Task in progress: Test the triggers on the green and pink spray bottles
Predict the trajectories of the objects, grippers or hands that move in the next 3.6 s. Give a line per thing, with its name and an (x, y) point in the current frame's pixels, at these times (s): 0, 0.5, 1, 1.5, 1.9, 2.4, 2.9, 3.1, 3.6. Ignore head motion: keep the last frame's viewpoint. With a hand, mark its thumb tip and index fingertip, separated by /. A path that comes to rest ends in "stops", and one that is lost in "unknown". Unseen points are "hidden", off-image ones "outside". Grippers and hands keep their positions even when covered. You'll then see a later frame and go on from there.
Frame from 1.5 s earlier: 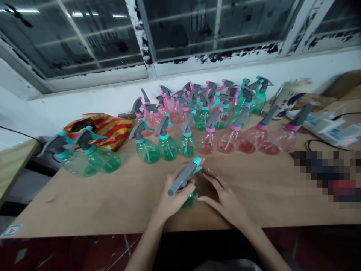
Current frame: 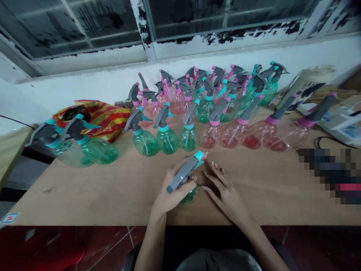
left hand: (193, 177)/(199, 171) (193, 178)/(203, 167) (194, 179)/(200, 163) (195, 178)/(203, 167) (193, 179)/(202, 169) (194, 178)/(199, 166) (196, 177)/(200, 157) (196, 178)/(202, 161) (196, 178)/(202, 166)

